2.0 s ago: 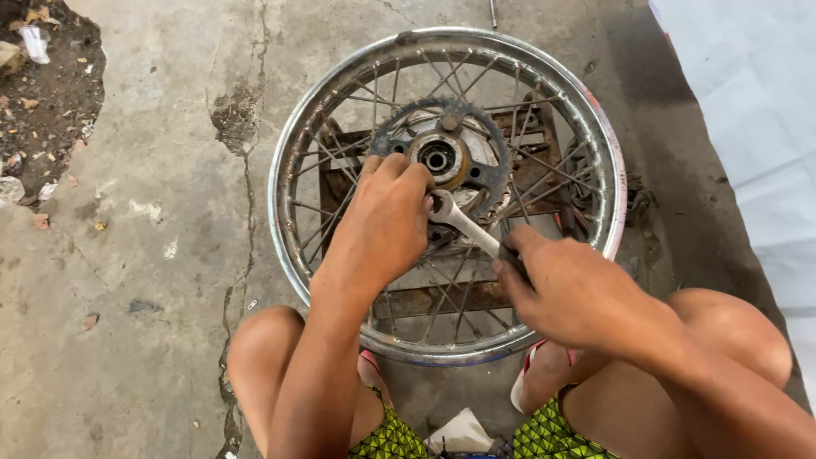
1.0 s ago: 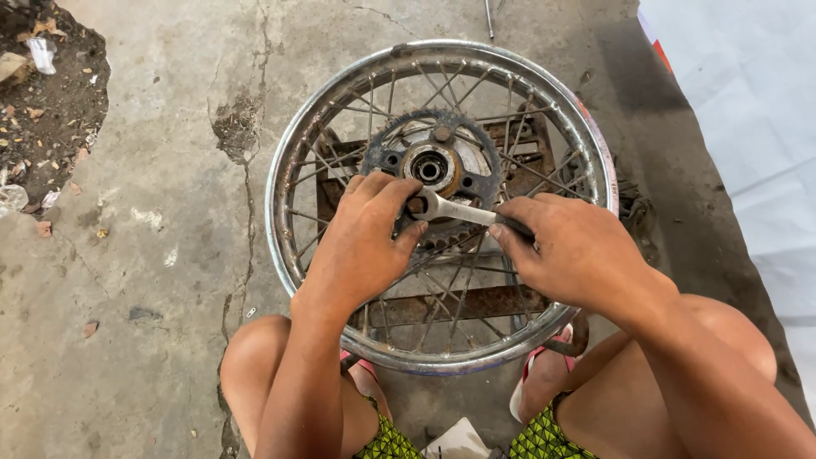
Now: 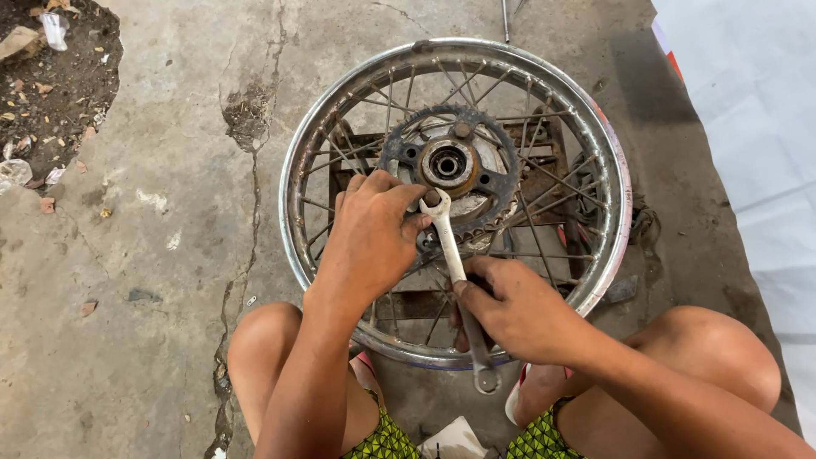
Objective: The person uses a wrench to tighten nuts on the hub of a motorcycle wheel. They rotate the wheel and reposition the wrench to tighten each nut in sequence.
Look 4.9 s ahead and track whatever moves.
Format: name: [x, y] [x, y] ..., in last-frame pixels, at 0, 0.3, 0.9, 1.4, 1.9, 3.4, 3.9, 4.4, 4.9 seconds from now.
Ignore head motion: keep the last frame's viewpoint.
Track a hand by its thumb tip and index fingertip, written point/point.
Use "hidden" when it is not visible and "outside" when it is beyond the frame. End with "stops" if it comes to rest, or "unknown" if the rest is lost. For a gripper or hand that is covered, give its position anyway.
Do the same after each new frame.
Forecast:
silver combination wrench: [460, 288] [432, 291] [398, 262] [425, 290] [482, 298] [424, 300] [466, 298] [521, 259] [503, 279]
left hand: [429, 218]/[425, 193] [423, 215]/[423, 189] [410, 216]/[411, 194] [402, 213]/[399, 189] [427, 223]/[423, 204] [426, 225]/[429, 196] [435, 222]/[429, 200] [441, 224]/[428, 205] [427, 216]/[432, 199]
right hand: [463, 291]/[449, 296] [432, 285]/[422, 298] [393, 267]/[381, 276] [423, 288]/[408, 303] [478, 296]/[457, 307] [419, 299]/[407, 299] [453, 285]/[447, 308] [506, 258]/[498, 253] [499, 275]/[478, 270]

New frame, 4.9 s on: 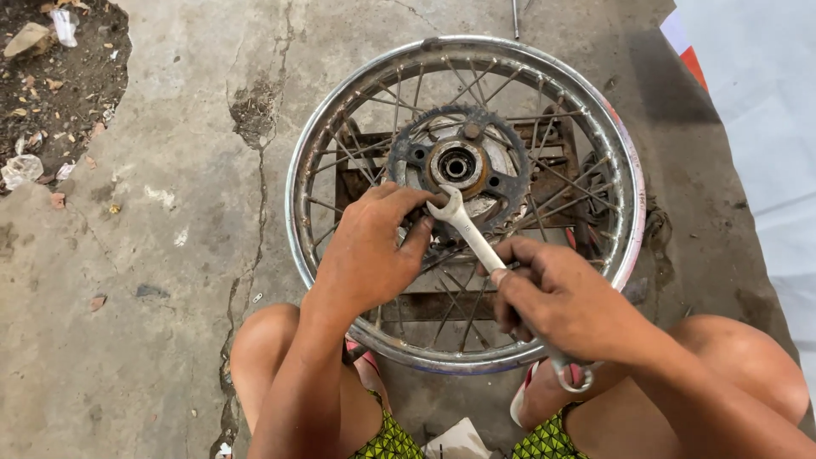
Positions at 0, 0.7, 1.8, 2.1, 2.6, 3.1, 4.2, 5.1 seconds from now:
silver combination wrench: [505, 280] [436, 305] [485, 289] [518, 264] [519, 270] [483, 298] [437, 310] [442, 304]
right hand: [501, 277]/[480, 271] [444, 303]/[427, 296] [482, 276]/[467, 294] [513, 253]/[498, 259] [513, 259]/[494, 263] [480, 286]/[463, 291] [438, 305]/[432, 309] [440, 295]/[435, 303]

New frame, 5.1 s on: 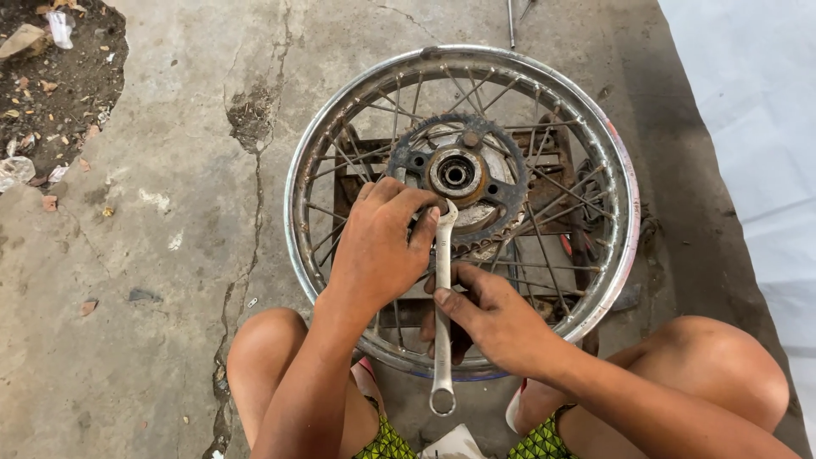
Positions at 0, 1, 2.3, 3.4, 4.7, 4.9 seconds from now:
silver combination wrench: [442, 303] [495, 286] [468, 300] [423, 300] [469, 295] [481, 290]
right hand: [441, 294]/[435, 302] [485, 270]/[470, 281] [473, 292]/[450, 284] [429, 302]/[410, 292] [472, 267]/[455, 297] [478, 265]/[468, 300]

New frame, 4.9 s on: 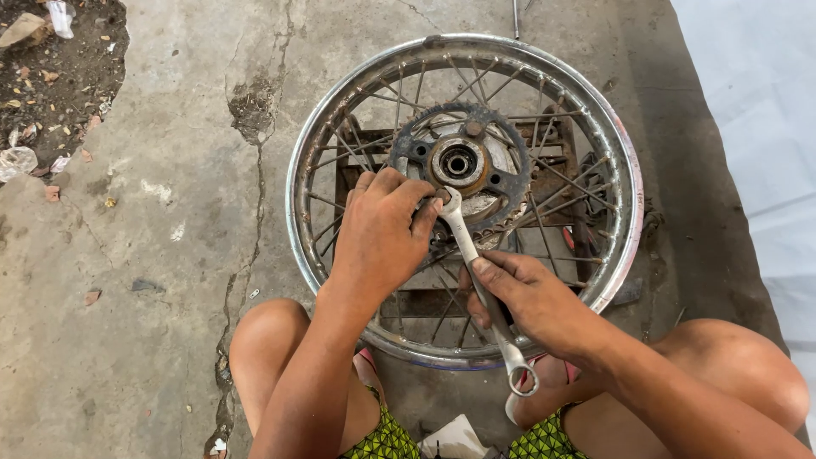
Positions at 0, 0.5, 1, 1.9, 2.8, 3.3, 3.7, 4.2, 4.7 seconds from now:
silver combination wrench: [483, 286] [510, 264] [517, 261] [438, 298] [426, 291] [441, 294] [456, 294] [490, 279] [513, 261]
right hand: [481, 260]/[470, 295] [498, 243]/[501, 285] [508, 244]/[494, 276] [441, 297]/[428, 296] [429, 280]/[417, 288] [439, 274]/[435, 294] [450, 272]/[447, 296] [478, 255]/[473, 286] [496, 241]/[489, 279]

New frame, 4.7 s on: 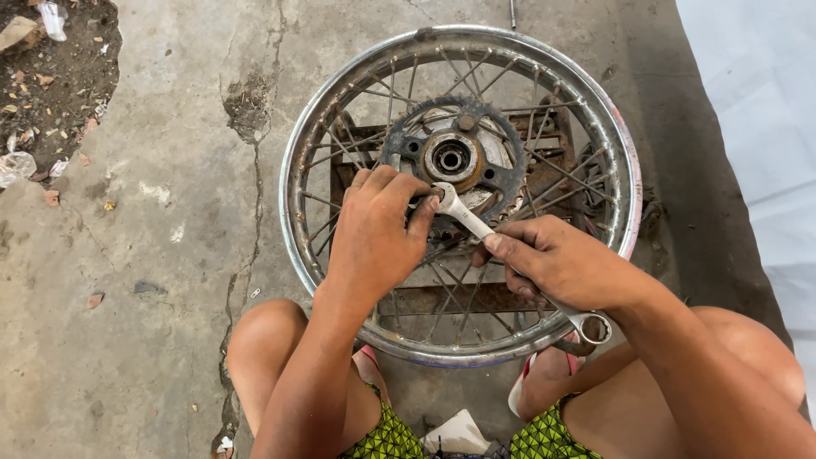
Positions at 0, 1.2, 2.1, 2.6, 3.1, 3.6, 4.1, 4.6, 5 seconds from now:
silver combination wrench: [513, 256] [423, 291] [437, 290] [465, 289] [501, 270] [521, 257] [482, 279] [441, 288] [427, 285]
left hand: [431, 197]/[427, 196] [420, 194]/[433, 185] [430, 196]/[438, 183] [431, 197]/[435, 186] [432, 201]/[433, 190] [431, 201]/[430, 192] [425, 192]/[430, 184] [427, 193]/[433, 182] [430, 188]/[439, 180]
right hand: [495, 236]/[489, 275] [433, 308]/[409, 276] [443, 288]/[427, 268] [461, 279]/[449, 268] [495, 266]/[477, 252] [507, 251]/[497, 236] [480, 271]/[464, 253] [450, 288]/[435, 263] [437, 280]/[424, 265]

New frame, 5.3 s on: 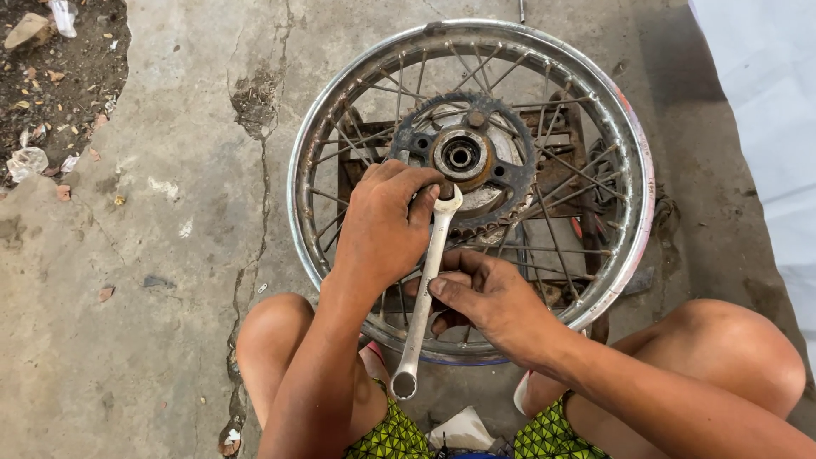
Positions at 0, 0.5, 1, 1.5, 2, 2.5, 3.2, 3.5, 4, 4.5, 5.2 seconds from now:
silver combination wrench: [427, 287] [420, 285] [424, 282] [459, 289] [508, 252] [534, 245] [455, 295] [421, 293] [399, 286] [452, 293] [523, 250]
left hand: [432, 187]/[445, 181] [430, 183]/[441, 178] [432, 185]/[443, 179] [432, 194]/[439, 185] [439, 197]/[434, 190] [440, 201]/[436, 189] [418, 205]/[426, 192] [422, 208]/[423, 188] [414, 204]/[419, 182] [424, 198]/[432, 183] [427, 199]/[435, 185]
right hand: [436, 282]/[427, 266] [432, 284]/[421, 273] [434, 276]/[425, 268] [463, 281]/[455, 268] [509, 260]/[492, 243] [536, 257]/[531, 241] [460, 302]/[446, 287] [419, 299]/[416, 286] [400, 283]/[394, 277] [452, 269]/[439, 271] [525, 250]/[520, 226]

